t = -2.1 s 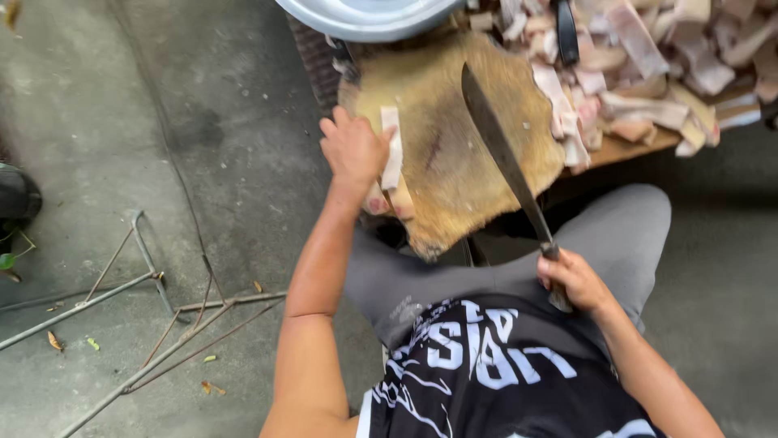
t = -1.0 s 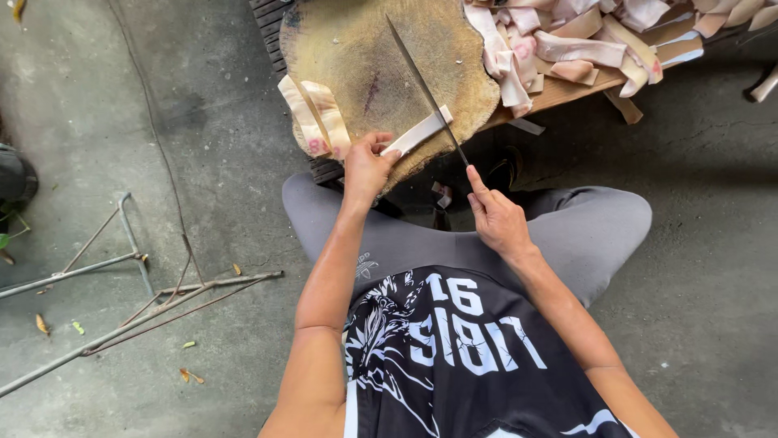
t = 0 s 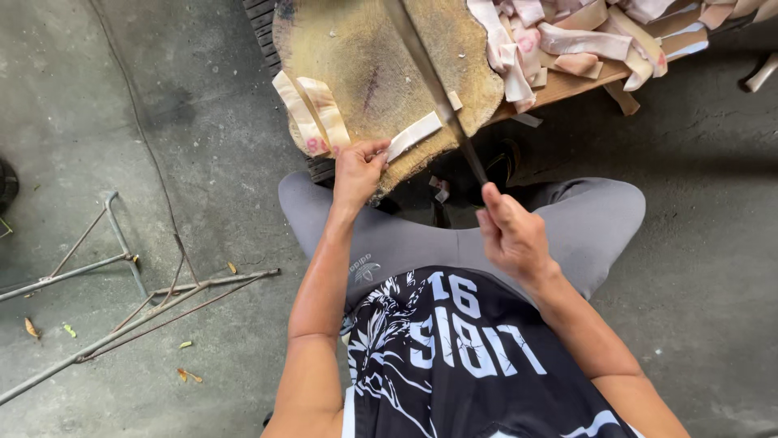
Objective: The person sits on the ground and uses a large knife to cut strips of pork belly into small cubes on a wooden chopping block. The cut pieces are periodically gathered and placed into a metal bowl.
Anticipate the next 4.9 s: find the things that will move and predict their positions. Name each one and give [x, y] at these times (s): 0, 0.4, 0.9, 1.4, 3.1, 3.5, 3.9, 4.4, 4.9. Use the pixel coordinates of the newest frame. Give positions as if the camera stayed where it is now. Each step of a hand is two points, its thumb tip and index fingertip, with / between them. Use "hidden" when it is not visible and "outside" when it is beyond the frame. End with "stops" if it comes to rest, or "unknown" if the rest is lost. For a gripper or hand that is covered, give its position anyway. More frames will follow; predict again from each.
large knife: [445, 109] [440, 99] [424, 128] [406, 131] [506, 110] [475, 126] [473, 126] [476, 126] [429, 113]
white pork strip: [419, 130] [408, 139] [409, 140] [404, 141] hidden hidden hidden hidden hidden
pork strip with tan skin: [327, 112] [327, 112] [327, 112] [327, 112] [327, 112] [327, 112] [362, 160] [435, 136] [406, 137]
left hand: [385, 153]/[388, 138] [382, 157]/[389, 143] [389, 151]/[390, 139] [388, 149]/[388, 140] [393, 1]/[395, 13] [312, 21]/[271, 15] [357, 117]/[338, 87] [416, 140]/[404, 129] [374, 158]/[372, 150]
right hand: [480, 210]/[489, 180] [472, 187]/[476, 148] [453, 200]/[452, 163] [446, 212]/[442, 181] [506, 198]/[521, 161] [493, 204]/[503, 166] [489, 199]/[499, 161] [489, 196]/[499, 160] [457, 192]/[457, 159]

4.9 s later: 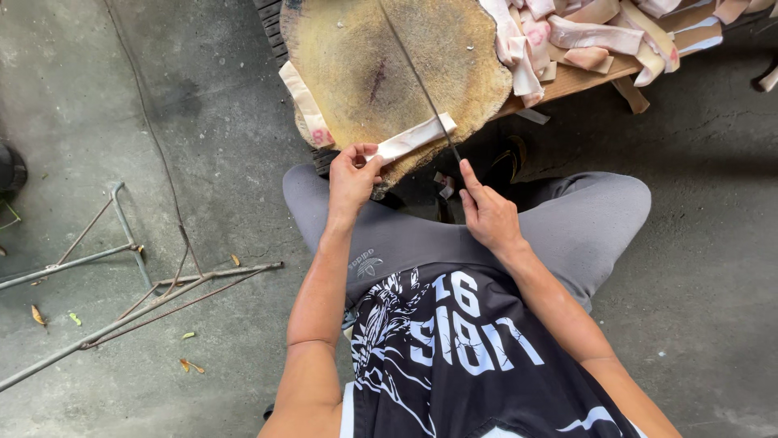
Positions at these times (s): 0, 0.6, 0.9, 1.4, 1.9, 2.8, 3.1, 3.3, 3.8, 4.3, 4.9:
large knife: [435, 113] [437, 114] [461, 82] [434, 97] [423, 118] [427, 95] [407, 132] [408, 116] [399, 124] [379, 134] [513, 87]
pork strip with tan skin: [411, 139] [410, 141] [409, 136] [402, 141] [405, 143] [394, 137] [399, 143] [397, 144] [387, 147] [389, 135] [443, 83]
left hand: [379, 156]/[377, 148] [377, 161]/[375, 148] [378, 158]/[379, 149] [378, 155]/[379, 146] [378, 154]/[380, 144] [381, 151]/[380, 143] [387, 149]/[383, 140] [386, 146]/[383, 139] [380, 148]/[371, 137] [361, 153]/[356, 146] [461, 87]/[436, 66]
right hand: [461, 193]/[462, 160] [468, 189]/[470, 155] [486, 186]/[496, 148] [470, 178]/[468, 142] [459, 193]/[456, 157] [465, 194]/[467, 160] [443, 196]/[436, 164] [448, 193]/[444, 158] [441, 198]/[437, 161] [427, 206]/[416, 174] [502, 184]/[524, 144]

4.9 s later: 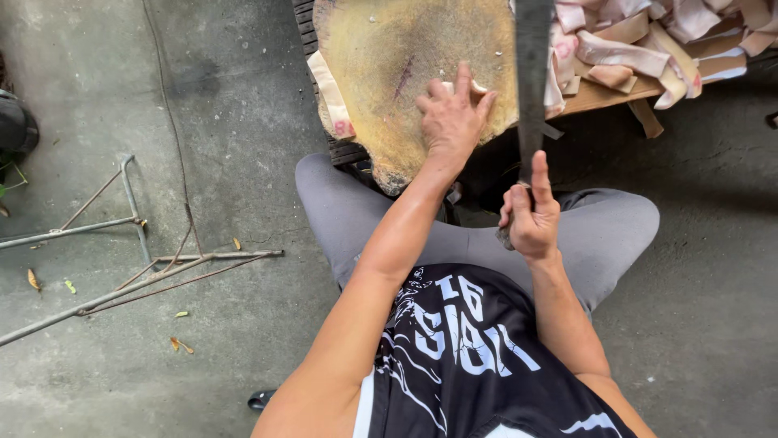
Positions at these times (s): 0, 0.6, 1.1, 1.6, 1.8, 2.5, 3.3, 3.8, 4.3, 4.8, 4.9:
large knife: [531, 97] [521, 108] [519, 113] [515, 115] [515, 115] [523, 112] [468, 106] [487, 96] [477, 89] [454, 110] [454, 102]
pork strip with tan skin: [462, 90] outside hidden hidden hidden hidden hidden hidden hidden hidden hidden
pork strip with pink stamp: [331, 95] [331, 95] [331, 95] [331, 95] [331, 95] [342, 80] [432, 131] [436, 129] [429, 133] [434, 136] [424, 134]
left hand: [479, 95]/[456, 72] outside [451, 32]/outside [426, 59]/[432, 44] [428, 84]/[436, 75] [353, 104]/[331, 95] [411, 149]/[411, 138] [408, 149]/[398, 147] [401, 144]/[394, 140] stops
right hand: [512, 190]/[538, 152] [517, 192]/[533, 157] [517, 189]/[533, 154] [515, 193]/[530, 158] [517, 192]/[532, 157] [519, 185]/[538, 150] [492, 194]/[498, 161] [507, 196]/[521, 164] [503, 179]/[507, 141] [481, 186]/[481, 152] [488, 188]/[490, 152]

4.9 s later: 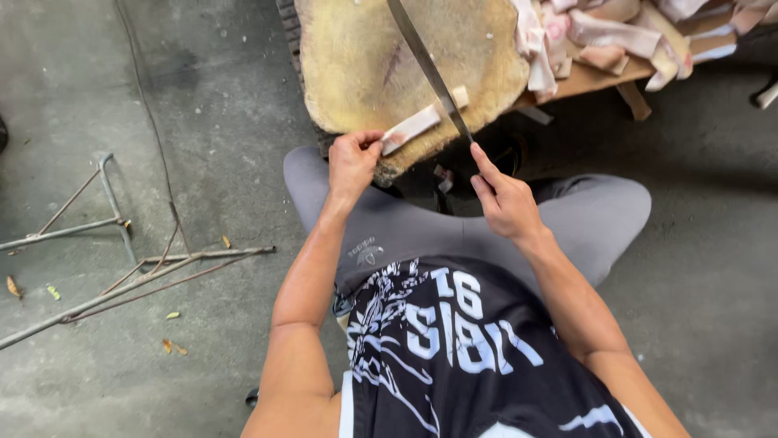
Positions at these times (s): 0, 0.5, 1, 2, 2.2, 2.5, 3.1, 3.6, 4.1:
large knife: [442, 95] [424, 111] [424, 119] [404, 115] [409, 117] [403, 125] [443, 104] [603, 52] [652, 37]
pork strip with pink stamp: [411, 128] [412, 131] [407, 135] [399, 140] [397, 136] [406, 136] [424, 120] [472, 82] hidden
left hand: [383, 141]/[382, 132] [384, 140]/[384, 132] [383, 143]/[383, 134] [384, 143]/[385, 137] [380, 143]/[376, 138] [368, 150]/[367, 148] [417, 111]/[416, 107] [485, 95]/[481, 73] outside
right hand: [477, 185]/[480, 148] [461, 189]/[459, 154] [460, 199]/[459, 170] [447, 189]/[443, 154] [454, 207]/[453, 178] [449, 197]/[443, 161] [479, 203]/[484, 162] [558, 164]/[593, 130] [597, 141]/[634, 111]

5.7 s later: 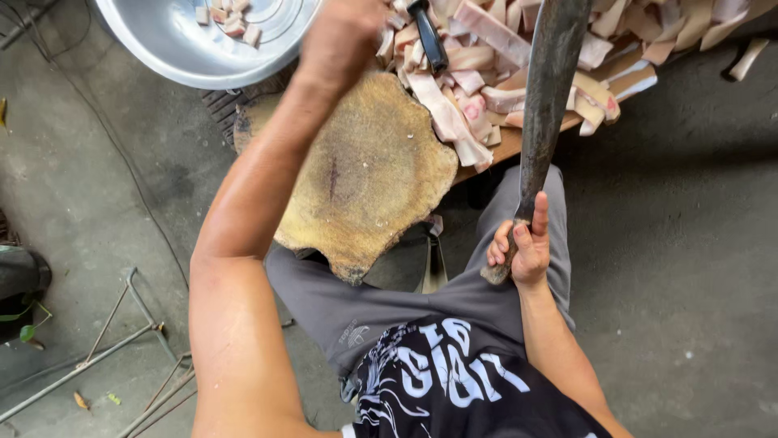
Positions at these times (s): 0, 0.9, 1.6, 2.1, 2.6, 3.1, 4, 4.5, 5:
large knife: [543, 122] [559, 129] [427, 198] [442, 213] [396, 184] [421, 185] [396, 178] [390, 191] [396, 184]
bunch of pork strips: hidden [381, 51] [305, 154] [289, 152] stops
wide pale pork strip: hidden hidden hidden [335, 218] [374, 196] [381, 191] [376, 194] stops
left hand: [358, 14]/[367, 16] [397, 47]/[396, 32] [308, 202]/[288, 184] [341, 229]/[339, 221] [356, 214]/[354, 197] [355, 214]/[353, 202] [356, 211]/[355, 200] [359, 215]/[357, 203] [361, 208]/[360, 199]
right hand: [522, 226]/[545, 193] [529, 230]/[553, 198] [451, 259]/[454, 220] [464, 282]/[467, 244] [437, 262]/[436, 233] [454, 271]/[462, 258] [429, 243]/[424, 214] [431, 271]/[425, 250] [435, 270]/[434, 248]

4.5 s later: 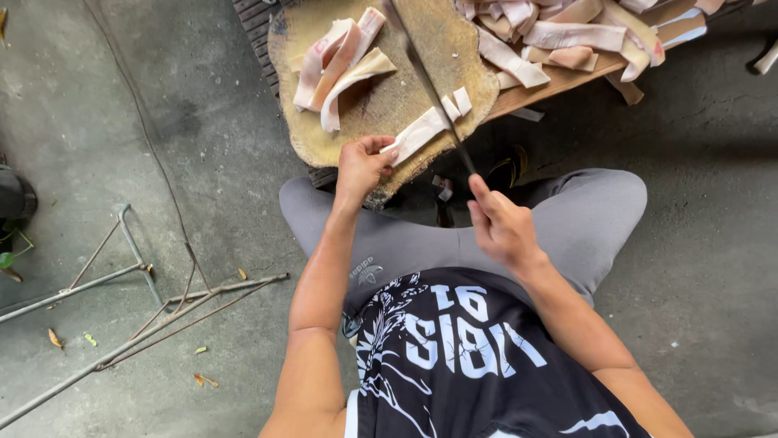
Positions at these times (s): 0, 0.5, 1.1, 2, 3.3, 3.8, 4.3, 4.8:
large knife: [442, 112] [455, 97] [455, 83] [431, 120] [443, 101] [437, 108] [426, 133] [434, 121]
left hand: [395, 153]/[393, 143] [398, 147]/[397, 138] [406, 138]/[405, 128] [407, 132]/[406, 120] [420, 133]/[417, 112] [422, 126]/[414, 125] [395, 147]/[392, 140] [398, 118]/[403, 106]
right hand: [471, 204]/[473, 174] [480, 197]/[489, 164] [478, 184]/[485, 145] [464, 205]/[462, 175] [468, 195]/[477, 157] [466, 202]/[471, 168] [445, 206]/[442, 174] [464, 209]/[469, 169]

